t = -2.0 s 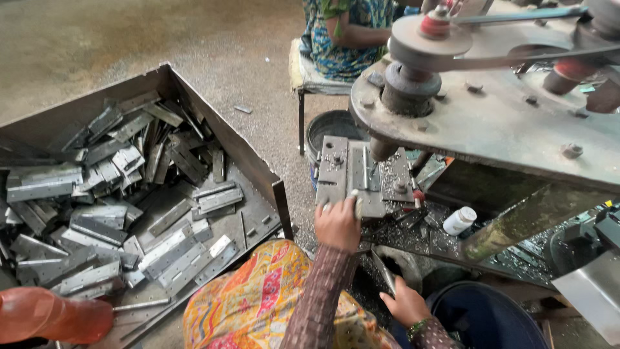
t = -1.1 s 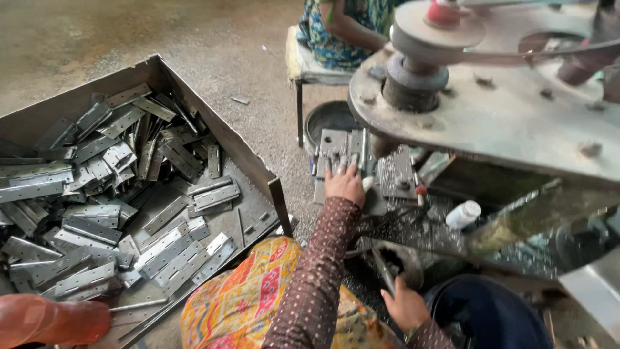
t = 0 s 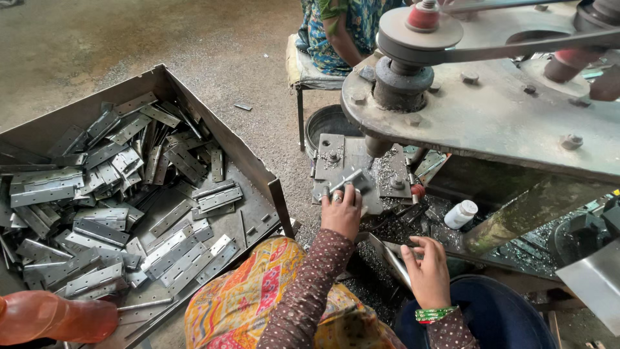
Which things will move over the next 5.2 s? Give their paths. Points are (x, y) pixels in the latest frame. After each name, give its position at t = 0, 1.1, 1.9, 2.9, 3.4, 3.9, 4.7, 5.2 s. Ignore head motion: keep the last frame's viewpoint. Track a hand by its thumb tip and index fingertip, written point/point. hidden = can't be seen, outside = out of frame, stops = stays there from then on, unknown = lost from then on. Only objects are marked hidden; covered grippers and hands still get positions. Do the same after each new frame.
metal drill press lever handle: (395, 264) (384, 265) (388, 256) (383, 263) (390, 266) (411, 258) (385, 260) (379, 262)
steel hinge: (345, 183) (357, 190) (357, 165) (354, 159) (353, 150) (349, 155) stops
steel hinge: (185, 269) (185, 269) (185, 269) (185, 269) (185, 269) (182, 263) (216, 227) (351, 205)
left hand: (355, 200)/(354, 195) (359, 211)/(355, 202) (358, 196)/(356, 191) (354, 186)/(353, 180) (358, 189)/(355, 189) (200, 272)/(188, 249) (215, 244)/(205, 222) (354, 230)/(345, 217)
right hand: (404, 250)/(413, 241) (382, 282)/(399, 264) (384, 279)/(400, 268) (382, 283)/(400, 268) (385, 284)/(401, 277) (402, 277)/(415, 271) (383, 279)/(400, 271) (377, 280)/(396, 268)

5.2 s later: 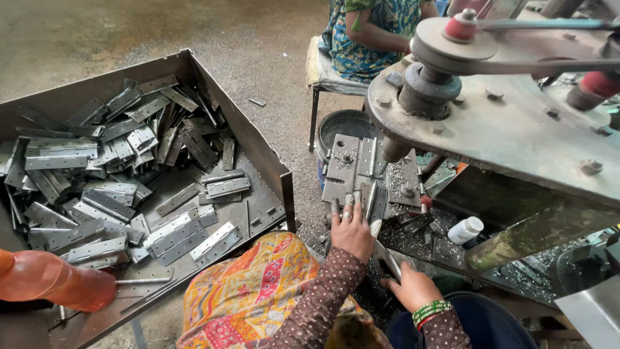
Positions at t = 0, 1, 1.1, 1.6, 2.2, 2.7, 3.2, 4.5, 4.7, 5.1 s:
metal drill press lever handle: (388, 262) (392, 267) (395, 257) (393, 273) (392, 260) (389, 271) (388, 272) (406, 268) (404, 268) (388, 274)
steel hinge: (371, 201) (371, 186) (369, 173) (373, 181) (374, 166) (377, 161) (376, 151) (359, 188) (381, 195) (380, 187)
left hand: (368, 227)/(360, 213) (369, 210)/(366, 201) (367, 200)/(366, 193) (375, 203)/(368, 197) (373, 195)/(370, 190) (374, 195)/(371, 188) (372, 179)/(370, 176) (364, 210)/(357, 196) (378, 218)/(370, 198) (374, 204)/(369, 193)
right hand: (385, 279)/(405, 269) (389, 283)/(409, 278) (388, 282)/(408, 276) (388, 290)/(407, 283) (387, 281)/(407, 274) (387, 292)/(401, 284) (385, 290)/(401, 287) (414, 258)/(424, 250) (412, 257)/(420, 251) (387, 292)/(405, 278)

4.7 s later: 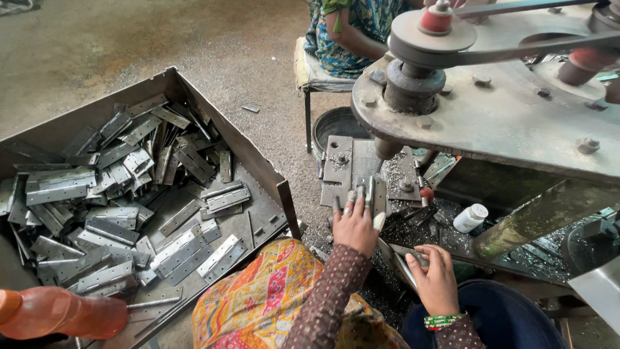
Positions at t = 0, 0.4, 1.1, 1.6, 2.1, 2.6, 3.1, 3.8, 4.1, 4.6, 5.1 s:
metal drill press lever handle: (402, 267) (389, 273) (389, 268) (388, 270) (392, 264) (409, 266) (417, 255) (419, 256) (406, 260) (393, 260) (392, 257)
steel hinge: (371, 196) (370, 187) (364, 173) (365, 165) (365, 155) stops
steel hinge: (187, 264) (187, 264) (187, 264) (187, 264) (187, 264) (187, 264) (182, 251) (183, 248) (193, 238) (354, 198) (377, 204)
left hand: (372, 219)/(363, 199) (367, 205)/(362, 194) (361, 209)/(358, 199) (367, 195)/(365, 190) (366, 188)/(364, 182) (314, 209)/(307, 195) (188, 253)/(181, 237) (192, 253)/(188, 239) (200, 241)/(199, 240) (367, 225)/(360, 201) (365, 221)/(358, 205)
right hand: (409, 256)/(417, 248) (389, 292)/(406, 275) (387, 298)/(403, 282) (388, 292)/(405, 276) (390, 285)/(405, 274) (403, 282)/(419, 280) (411, 275)/(428, 273) (410, 278)/(424, 280) (400, 276)/(417, 269) (387, 275)/(409, 262) (388, 277)/(409, 265)

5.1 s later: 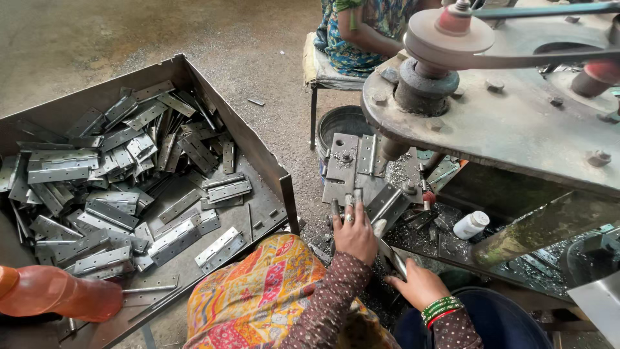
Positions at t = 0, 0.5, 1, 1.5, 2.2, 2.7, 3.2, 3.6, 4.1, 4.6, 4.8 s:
metal drill press lever handle: (393, 260) (394, 261) (390, 269) (394, 258) (390, 266) (393, 258) (392, 267) (405, 265) (403, 272) (390, 263) (391, 266)
steel hinge: (385, 206) (364, 201) (369, 190) (369, 178) (369, 168) (371, 158) (371, 157) (380, 211) (361, 189) (373, 186) (373, 182)
left hand: (370, 222)/(363, 206) (369, 225)/(362, 213) (369, 201)/(364, 193) (368, 204)/(364, 194) (371, 194)/(367, 188) (370, 190)/(368, 182) (369, 184)/(367, 178) (374, 232)/(375, 223) (363, 208)/(374, 193) (373, 204)/(367, 193) (370, 206)/(366, 194)
right hand: (388, 279)/(410, 269) (386, 278)/(408, 263) (386, 291)/(402, 289) (388, 285)/(408, 277) (384, 286)/(404, 266) (388, 285)/(408, 278) (385, 283)/(406, 282) (413, 251)/(427, 240) (416, 257)/(426, 248) (392, 273)/(412, 258) (386, 284)/(403, 279)

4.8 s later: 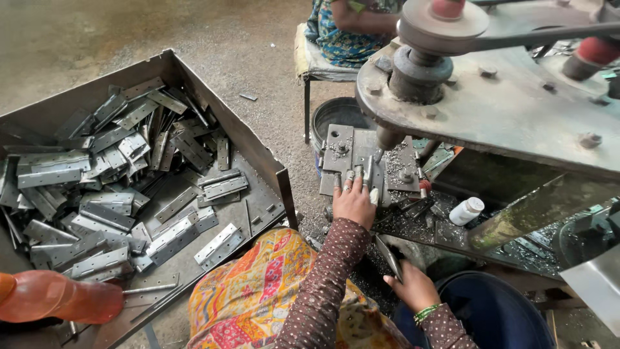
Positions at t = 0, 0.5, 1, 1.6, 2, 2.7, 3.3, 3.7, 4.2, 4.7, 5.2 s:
metal drill press lever handle: (389, 259) (386, 268) (391, 252) (394, 252) (387, 261) (403, 258) (422, 250) (418, 246) (396, 256) (392, 261) (388, 268)
steel hinge: (369, 176) (368, 182) (366, 167) (369, 159) (367, 160) (366, 146) stops
steel hinge: (171, 240) (171, 240) (171, 240) (171, 240) (171, 240) (171, 240) (172, 226) (166, 213) (258, 186) (368, 200) (367, 182)
left hand: (367, 201)/(363, 188) (370, 200)/(363, 191) (363, 189)/(360, 183) (368, 191)/(365, 184) (366, 195)/(364, 189) (329, 195)/(325, 183) (175, 236)/(167, 219) (173, 238)/(179, 233) (264, 205)/(262, 194) (369, 227)/(362, 208) (368, 203)/(361, 194)
right hand: (384, 277)/(401, 272) (386, 285)/(402, 269) (388, 278)/(405, 262) (388, 275)/(404, 267) (385, 282)/(404, 274) (395, 277)/(414, 273) (410, 269)/(424, 269) (410, 269)/(423, 268) (391, 273)/(408, 271) (384, 280)/(403, 258) (386, 284)/(401, 279)

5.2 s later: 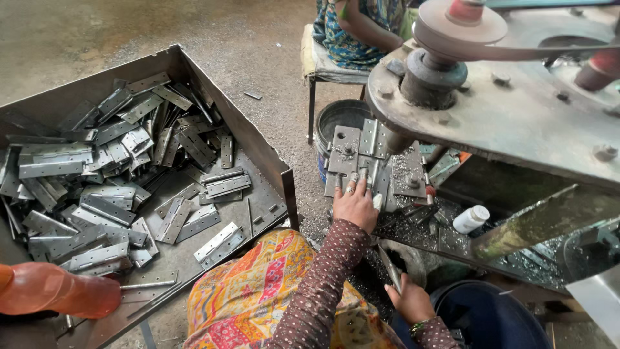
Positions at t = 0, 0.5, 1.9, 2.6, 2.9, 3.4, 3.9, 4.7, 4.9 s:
metal drill press lever handle: (390, 268) (391, 256) (389, 268) (404, 264) (402, 259) (404, 264) (400, 259) (392, 265) (390, 259)
steel hinge: (373, 180) (368, 172) (373, 148) (381, 211) (365, 191) (361, 190) (377, 182) (377, 184) (376, 177)
left hand: (372, 202)/(365, 193) (366, 194)/(364, 189) (369, 179)/(367, 175) (378, 225)/(378, 216) (387, 186)/(385, 178) (349, 203)/(340, 186) (378, 208)/(370, 198) (372, 208)/(366, 194) (371, 210)/(366, 192)
right hand: (388, 283)/(403, 279) (389, 276)/(406, 268) (385, 283)/(401, 280) (413, 249)/(427, 239) (414, 251)/(427, 242) (411, 253)/(422, 246) (407, 255)/(417, 249) (389, 282)/(406, 272) (388, 286)/(403, 271)

